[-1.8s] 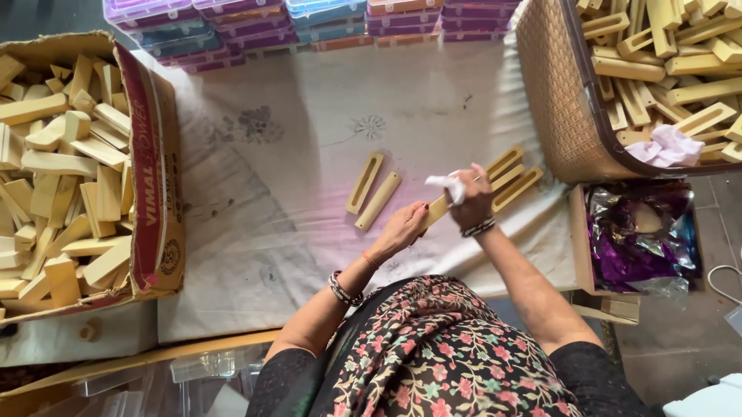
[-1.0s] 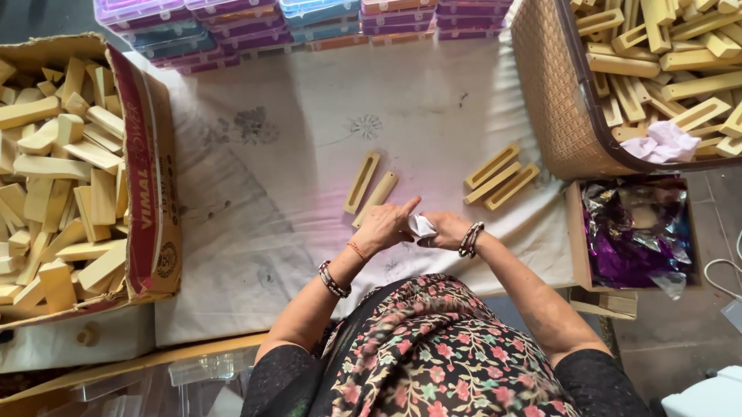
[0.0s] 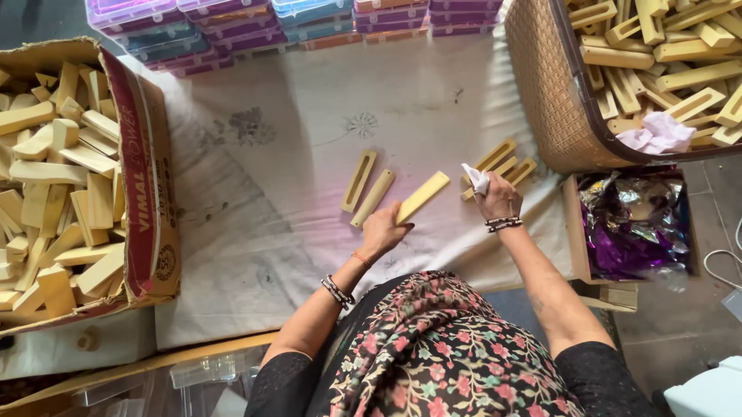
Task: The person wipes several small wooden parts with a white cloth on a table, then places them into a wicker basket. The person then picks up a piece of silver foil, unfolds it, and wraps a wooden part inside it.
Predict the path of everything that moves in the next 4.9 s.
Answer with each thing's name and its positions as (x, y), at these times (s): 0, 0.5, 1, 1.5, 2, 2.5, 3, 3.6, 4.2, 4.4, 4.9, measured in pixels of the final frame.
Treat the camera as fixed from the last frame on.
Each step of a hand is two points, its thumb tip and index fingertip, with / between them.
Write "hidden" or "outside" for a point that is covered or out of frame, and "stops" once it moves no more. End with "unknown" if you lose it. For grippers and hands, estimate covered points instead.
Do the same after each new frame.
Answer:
white wiping cloth: (477, 178) (469, 190) (437, 202) (462, 163) (452, 189) (422, 221) (497, 185) (423, 213) (473, 165) (450, 188) (433, 228)
slotted wooden part: (501, 169) (494, 175) (407, 175) (440, 204) (435, 206) (446, 189) (421, 187) stops
slotted wooden part: (518, 175) (518, 175) (518, 175) (518, 175) (518, 175) (518, 175) (519, 174) (412, 182) (440, 204) (425, 186) (439, 240)
left hand: (414, 226)/(405, 212) (418, 227)/(412, 205) (413, 200)/(413, 198) (424, 218)/(431, 229) (433, 213)/(432, 198) (426, 221)/(427, 218) (407, 206)/(411, 198) (412, 202)/(417, 203) (423, 216)/(429, 225) (423, 207)/(420, 192) (415, 237)/(410, 222)
right hand: (474, 182)/(484, 175) (460, 196)/(482, 183) (428, 208)/(443, 201) (455, 175)/(458, 172) (453, 173)/(445, 177) (409, 220)/(409, 210) (483, 196)/(508, 187) (421, 225)/(424, 201) (474, 165)/(474, 174) (458, 175)/(449, 182) (434, 244)/(422, 234)

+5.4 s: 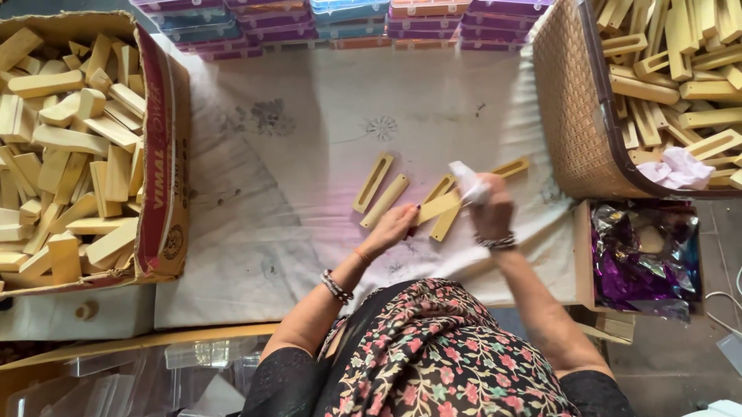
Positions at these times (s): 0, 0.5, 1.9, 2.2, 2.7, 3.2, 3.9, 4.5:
white wiping cloth: (468, 182) (482, 180) (490, 193) (486, 198) (425, 234) (486, 192) (443, 233) (473, 191)
slotted wooden part: (507, 170) (507, 170) hidden (450, 209) (469, 207) (443, 189) (434, 196) (427, 201)
left hand: (414, 208)/(414, 224) (420, 209)/(426, 220) (420, 223)/(409, 202) (441, 232)/(432, 204) (443, 229)/(442, 215) (428, 208)/(434, 205) (429, 245)/(434, 222) (410, 209)/(407, 219)
right hand: (460, 189)/(476, 179) (481, 180)/(478, 185) (480, 201)/(494, 196) (484, 194)/(473, 192) (419, 228)/(422, 219) (493, 181)/(479, 187) (443, 250)/(438, 243) (472, 199)/(485, 189)

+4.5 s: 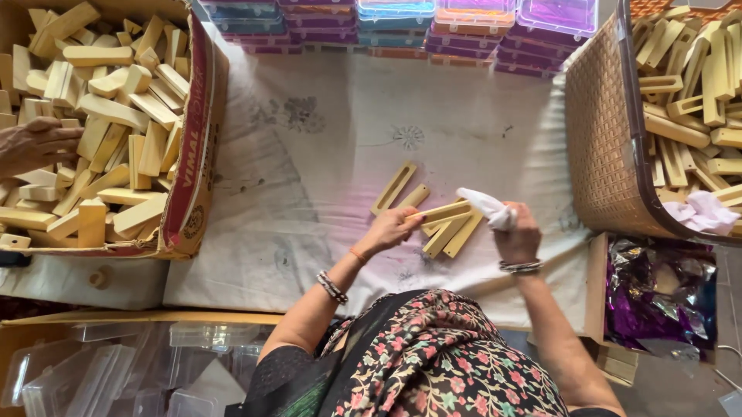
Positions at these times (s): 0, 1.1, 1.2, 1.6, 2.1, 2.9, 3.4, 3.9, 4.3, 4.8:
white wiping cloth: (488, 208) (509, 233) (509, 231) (508, 230) (504, 229) (499, 229) (497, 227) (497, 226) (499, 230) (469, 227)
slotted wooden part: (444, 212) (404, 227) (406, 226) (404, 223) (399, 225) (395, 222) (393, 222) (395, 221) (392, 222) (439, 227)
left hand: (424, 219)/(419, 228) (384, 232)/(385, 238) (385, 233)/(386, 240) (384, 230)/(385, 237) (382, 230)/(381, 237) (378, 227)/(374, 232) (376, 226)/(373, 233) (378, 228)/(375, 234) (376, 227)/(373, 231) (433, 223)/(439, 233)
right hand: (486, 216)/(500, 208) (500, 244)/(517, 223) (501, 241)/(517, 222) (499, 240)/(517, 220) (498, 242)/(513, 221) (494, 240)/(509, 220) (491, 240)/(506, 218) (492, 241)/(507, 218) (501, 247)/(508, 223) (463, 232)/(473, 219)

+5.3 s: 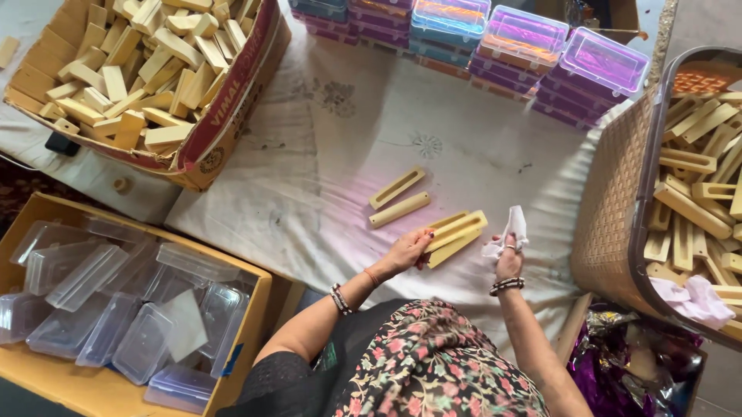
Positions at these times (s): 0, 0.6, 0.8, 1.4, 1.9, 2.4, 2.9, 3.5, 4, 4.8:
white wiping cloth: (509, 233) (524, 217) (472, 237) (532, 242) (523, 249) (522, 247) (544, 270) stops
slotted wooden part: (454, 248) (454, 248) (454, 248) (454, 248) (454, 248) (454, 248) (449, 247) (469, 236) (442, 233) (538, 213)
slotted wooden part: (441, 237) (441, 237) (441, 237) (441, 237) (441, 237) (446, 236) (433, 223) (428, 217) stops
slotted wooden part: (457, 229) (462, 240) (450, 245) (447, 198) (442, 209) (452, 227) (430, 215) (425, 213) stops
left hand: (430, 234)/(438, 235) (437, 243)/(439, 251) (445, 245)/(444, 256) (422, 209)/(427, 206) (432, 257)/(429, 211) (426, 250)/(439, 224) (415, 232)/(417, 213) (408, 232)/(408, 210) stops
right hand: (504, 233)/(491, 236) (513, 216)/(526, 217) (471, 233)/(483, 225) (533, 243)/(546, 246) (509, 268)/(538, 251) (507, 253)/(535, 241) (462, 260)/(471, 240) (492, 249)/(494, 232) (461, 243)/(457, 223) (526, 234)/(555, 226)

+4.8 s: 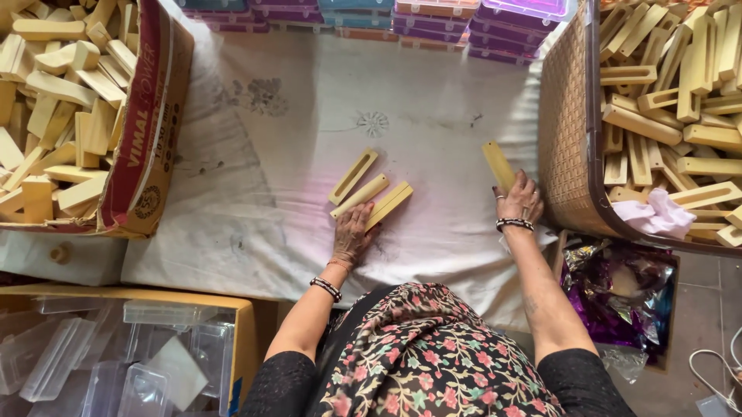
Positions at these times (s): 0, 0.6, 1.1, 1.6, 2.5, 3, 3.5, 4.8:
slotted wooden part: (391, 206) (414, 226) (412, 213) (409, 216) (408, 218) (411, 222) (405, 228) (418, 206)
slotted wooden part: (386, 202) (414, 217) (433, 201) (411, 203) (407, 211) (410, 212) (408, 217) (421, 199)
left hand: (378, 225)/(370, 202) (405, 231)/(402, 212) (392, 236)/(389, 202) (393, 226)/(386, 197) (392, 222)/(384, 213) (391, 220)/(388, 207) (391, 230)/(388, 212) (383, 231)/(384, 212)
right hand: (494, 189)/(519, 174) (423, 236)/(424, 212) (454, 218)/(450, 200) (430, 214)/(431, 194) (424, 206)/(426, 199) (426, 215)/(434, 207) (423, 234)/(427, 213) (432, 218)/(437, 196)

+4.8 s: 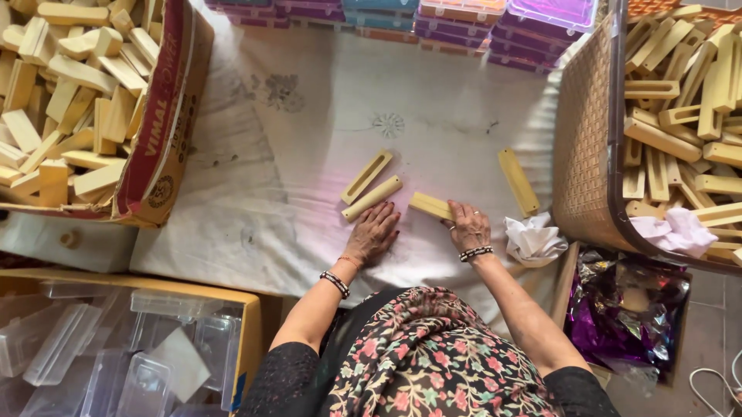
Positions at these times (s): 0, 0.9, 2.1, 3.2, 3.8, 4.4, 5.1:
slotted wooden part: (518, 182) (515, 174) (522, 161) stops
slotted wooden part: (430, 210) (482, 180) (482, 180) (495, 168) (498, 174) stops
slotted wooden part: (434, 203) (491, 177) (491, 177) (504, 165) (507, 171) stops
slotted wooden part: (368, 176) (368, 176) (368, 176) (368, 176) (365, 171) (413, 221) (411, 225)
wooden part with small holes: (372, 198) (372, 198) (372, 198) (372, 198) (374, 191) (403, 238) (395, 243)
left hand: (395, 232)/(396, 214) (395, 234)/(398, 217) (393, 232)/(394, 215) (390, 232)/(393, 214) (369, 202)/(347, 174) (384, 247)/(379, 218) (371, 247)/(362, 220)
right hand: (444, 222)/(450, 200) (515, 190)/(537, 172) (516, 186)/(537, 171) (493, 189)/(518, 172) (484, 230)/(496, 211) (415, 244)/(412, 223) (415, 247)/(413, 227)

